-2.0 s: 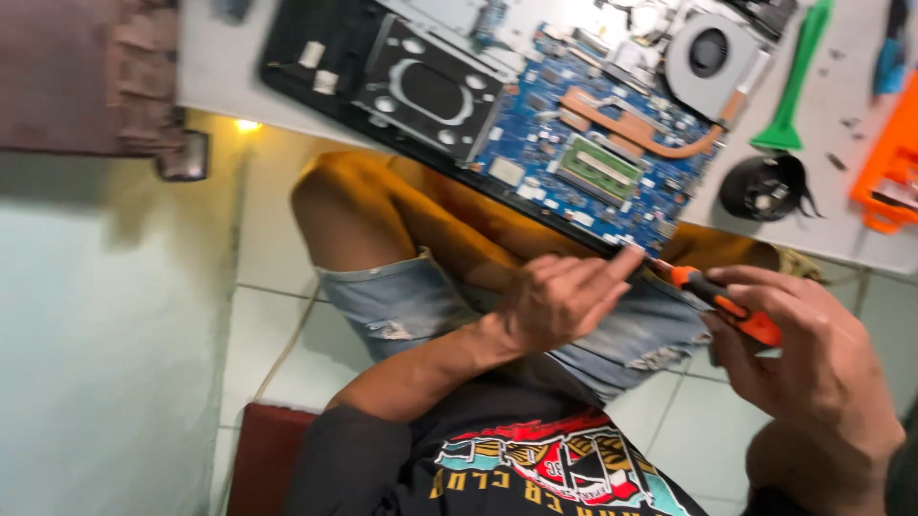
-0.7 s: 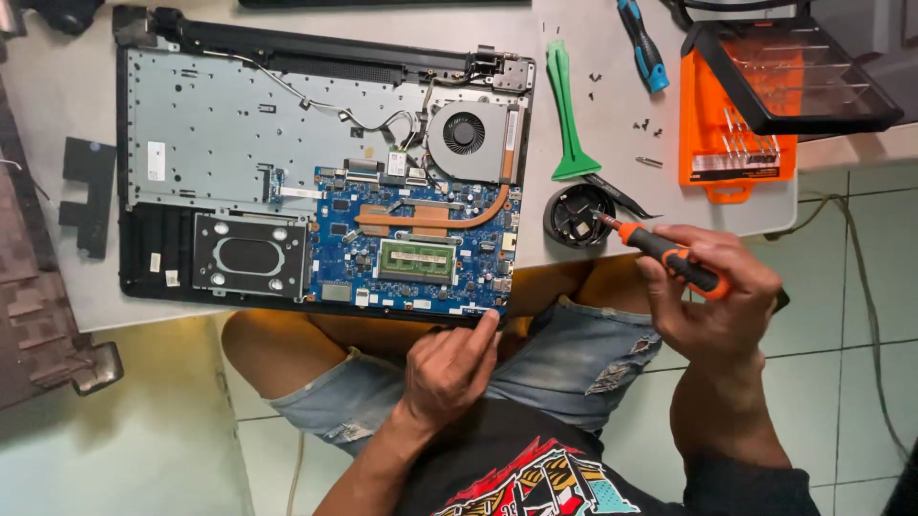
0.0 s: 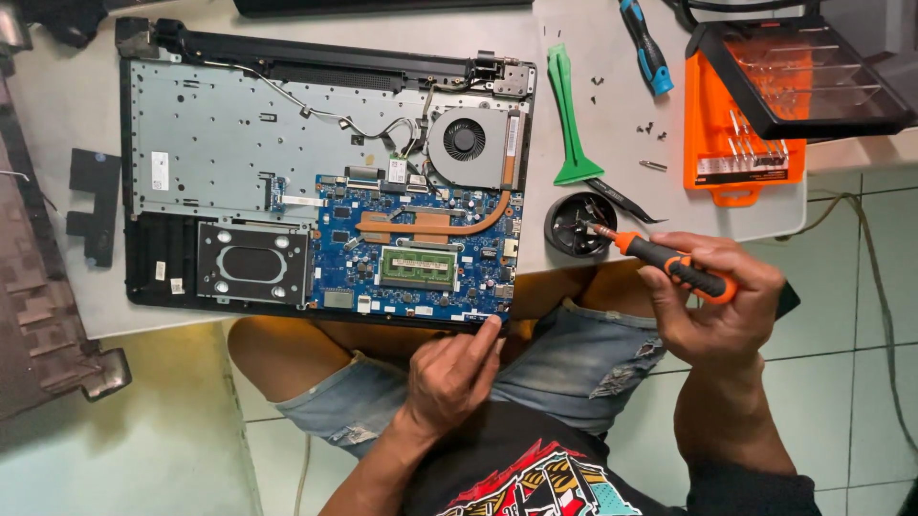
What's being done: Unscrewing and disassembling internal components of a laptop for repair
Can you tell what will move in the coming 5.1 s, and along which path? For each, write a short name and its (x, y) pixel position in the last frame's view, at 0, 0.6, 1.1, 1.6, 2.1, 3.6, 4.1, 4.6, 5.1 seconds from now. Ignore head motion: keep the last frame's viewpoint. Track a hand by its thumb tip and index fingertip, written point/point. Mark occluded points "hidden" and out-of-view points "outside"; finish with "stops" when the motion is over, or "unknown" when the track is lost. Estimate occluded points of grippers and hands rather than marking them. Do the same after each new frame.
orange and black screwdriver: (667, 261) (690, 265) (687, 284) (686, 303) (702, 289) (699, 272) (675, 341) (641, 394) (610, 407)
left hand: (499, 342)/(495, 317) (502, 344)/(496, 319) (547, 358)/(540, 332) (581, 336)/(577, 298) (543, 270)/(539, 269) (561, 272)/(552, 242) (561, 319)/(568, 307) (514, 376)/(505, 362) (500, 388)/(492, 381)
right hand: (647, 275)/(706, 257) (692, 276)/(737, 248) (693, 295)/(730, 266) (696, 312)/(719, 278) (699, 293)/(743, 270) (693, 282)/(751, 254) (661, 349)/(729, 332) (635, 416)/(719, 375) (597, 440)/(678, 387)

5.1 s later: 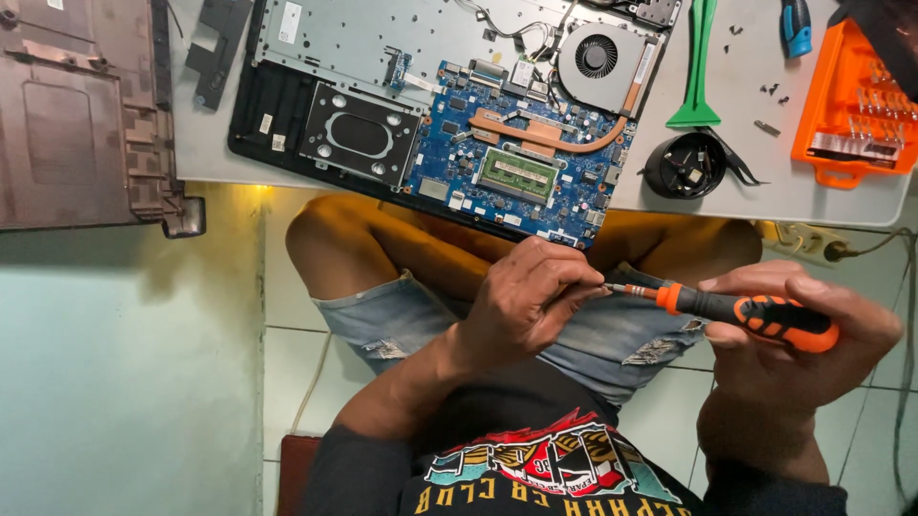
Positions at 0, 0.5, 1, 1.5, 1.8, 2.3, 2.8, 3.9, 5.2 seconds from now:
orange and black screwdriver: (729, 310) (693, 297) (572, 249) (448, 183) (426, 180) (428, 181) (412, 182) (435, 194) (416, 193)
left hand: (599, 290)/(595, 279) (580, 284)/(575, 275) (468, 263)/(441, 237) (448, 238)/(425, 204) (443, 234)/(430, 203) (438, 236)/(426, 204) (456, 241)/(432, 204) (460, 268)/(452, 247) (471, 265)/(465, 241)
right hand: (709, 339)/(811, 295) (675, 326)/(756, 270) (556, 271)/(625, 221) (454, 196)/(457, 149) (437, 188)/(421, 147) (437, 188)/(422, 144) (429, 192)/(399, 136) (441, 241)/(451, 172) (454, 202)/(409, 186)

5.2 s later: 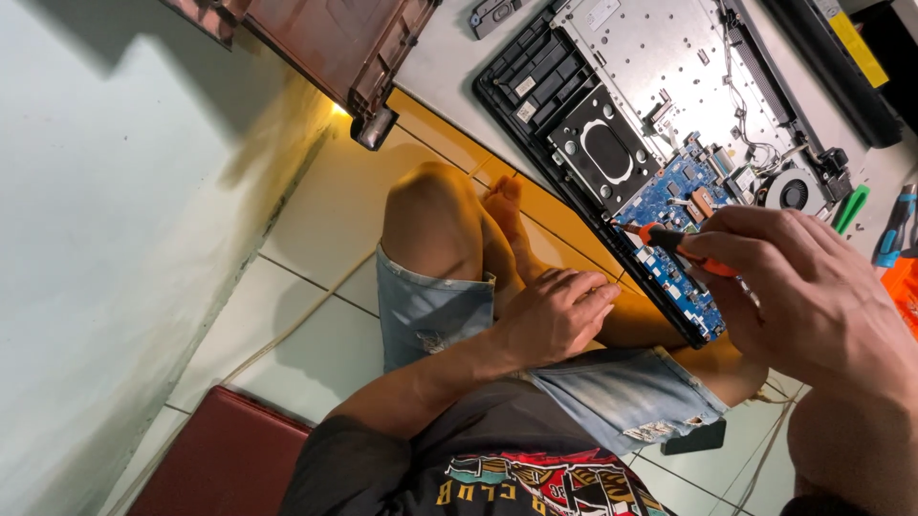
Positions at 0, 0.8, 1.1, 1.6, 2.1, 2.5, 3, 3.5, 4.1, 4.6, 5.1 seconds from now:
orange and black screwdriver: (680, 245) (768, 300) (784, 351) (790, 414) (808, 416) (847, 408) (876, 362) (855, 350) (866, 357) (855, 368) (861, 378)
left hand: (607, 310)/(619, 288) (649, 292)/(652, 255) (688, 351)/(692, 319) (754, 434)/(769, 400) (783, 392)/(787, 386) (770, 299)/(769, 302) (759, 305)/(789, 284) (787, 332)/(814, 286) (785, 341)/(801, 286) (828, 353)/(827, 310) (843, 345)/(844, 338)
right hand: (712, 270)/(696, 240) (767, 317)/(827, 292) (809, 374)/(835, 340) (816, 436)/(838, 412) (828, 437)/(844, 420) (865, 428)/(882, 423) (866, 375)/(910, 380) (832, 360)/(882, 353) (865, 369)/(895, 370) (906, 386)/(868, 367) (905, 400)/(876, 381)

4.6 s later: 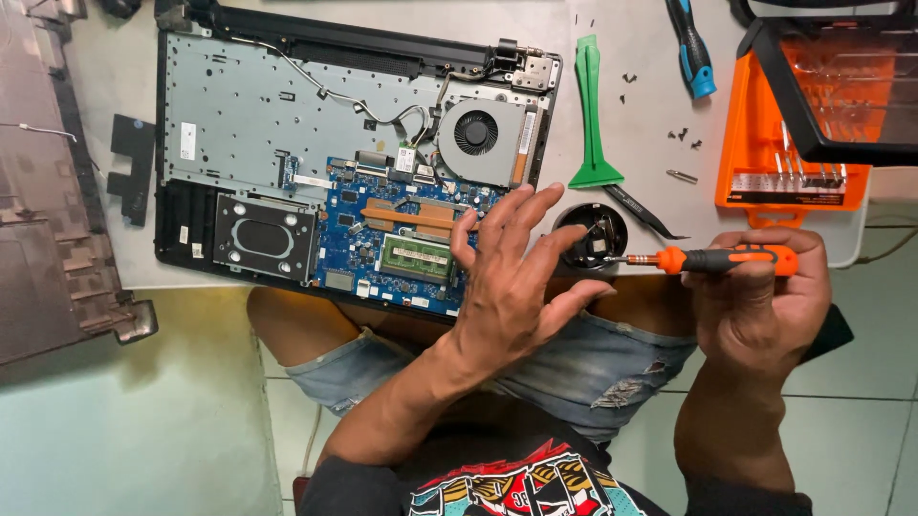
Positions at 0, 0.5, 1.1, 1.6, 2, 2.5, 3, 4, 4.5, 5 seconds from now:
orange and black screwdriver: (711, 261) (714, 276) (664, 289) (659, 289) (673, 303) (686, 315) (658, 276) (705, 276) (702, 279) (689, 304)
left hand: (610, 282)/(578, 235) (601, 272)/(597, 265) (593, 278)/(578, 213) (601, 281)/(575, 223) (593, 283)/(586, 232) (591, 270)/(586, 253) (587, 270)/(577, 254) (592, 262)/(587, 258) (600, 275)/(589, 245) (589, 265)/(576, 240)
right hand: (756, 268)/(757, 240) (750, 292)/(768, 258) (631, 319)/(704, 301) (631, 320)/(695, 310) (650, 332)/(724, 316) (668, 347)/(747, 326) (632, 299)/(695, 284) (729, 297)/(764, 262) (728, 304)/(765, 266) (662, 328)/(740, 309)

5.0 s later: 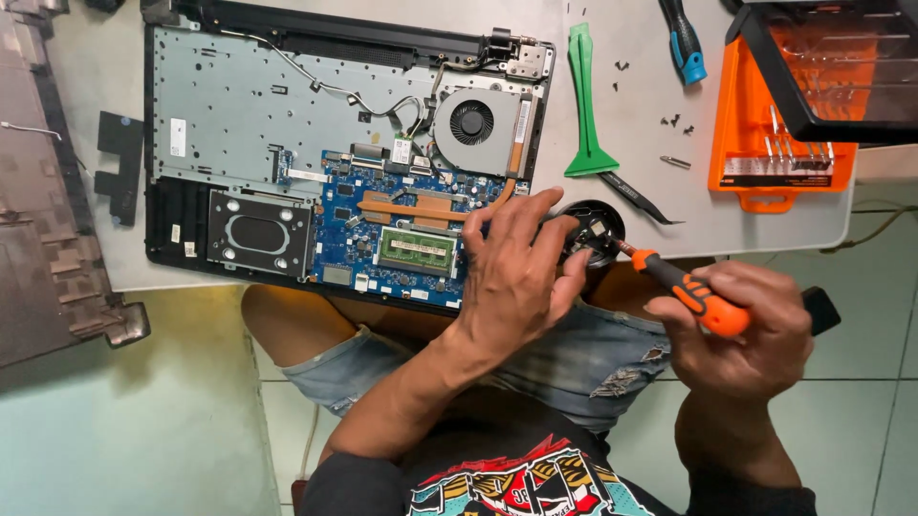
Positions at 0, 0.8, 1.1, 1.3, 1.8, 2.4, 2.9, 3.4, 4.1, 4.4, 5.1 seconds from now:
orange and black screwdriver: (683, 287) (650, 291) (666, 284) (662, 301) (698, 299) (691, 287) (656, 260) (715, 268) (730, 255) (734, 259) (719, 266)
left hand: (584, 253)/(571, 228) (597, 268)/(576, 240) (603, 265)/(576, 236) (604, 264)/(596, 214) (608, 261)/(602, 209) (615, 262)/(593, 218) (611, 264)/(590, 220) (611, 270)/(587, 217) (599, 262)/(585, 211) (613, 267)/(600, 218) (628, 289)/(618, 245)
right hand: (658, 311)/(733, 290) (619, 315)/(680, 297) (635, 312)/(696, 300) (629, 324)/(692, 302) (669, 327)/(740, 313) (662, 309)/(732, 297) (635, 278)/(690, 269) (727, 295)/(775, 267) (794, 270)/(768, 247) (799, 270)/(774, 251) (785, 280)/(758, 255)

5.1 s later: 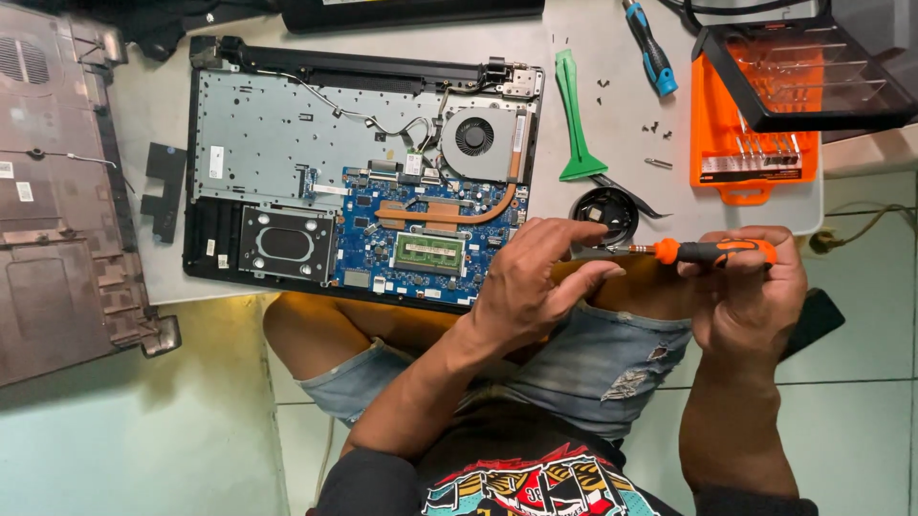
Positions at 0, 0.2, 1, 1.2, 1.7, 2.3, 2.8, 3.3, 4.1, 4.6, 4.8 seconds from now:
orange and black screwdriver: (699, 252) (696, 253) (700, 258) (701, 258) (691, 259) (719, 260) (727, 271) (636, 330) (527, 383) (495, 424) (493, 433)
left hand: (615, 272)/(602, 233) (610, 268)/(598, 232) (613, 259)/(598, 219) (607, 258)/(594, 222) (615, 262)/(595, 217) (531, 239)/(545, 206) (514, 271)/(538, 246) (493, 337)/(494, 328) (427, 376)/(429, 366) (399, 406)/(402, 399) (396, 413)/(404, 404)
right hand: (755, 256)/(735, 242) (752, 261)/(735, 242) (751, 282)/(741, 248) (754, 279)/(741, 247) (746, 278)/(730, 248) (774, 281)/(756, 249) (778, 293)/(764, 261) (675, 357)/(687, 308) (526, 407)/(564, 367) (491, 447)/(529, 418) (491, 460)/(530, 430)

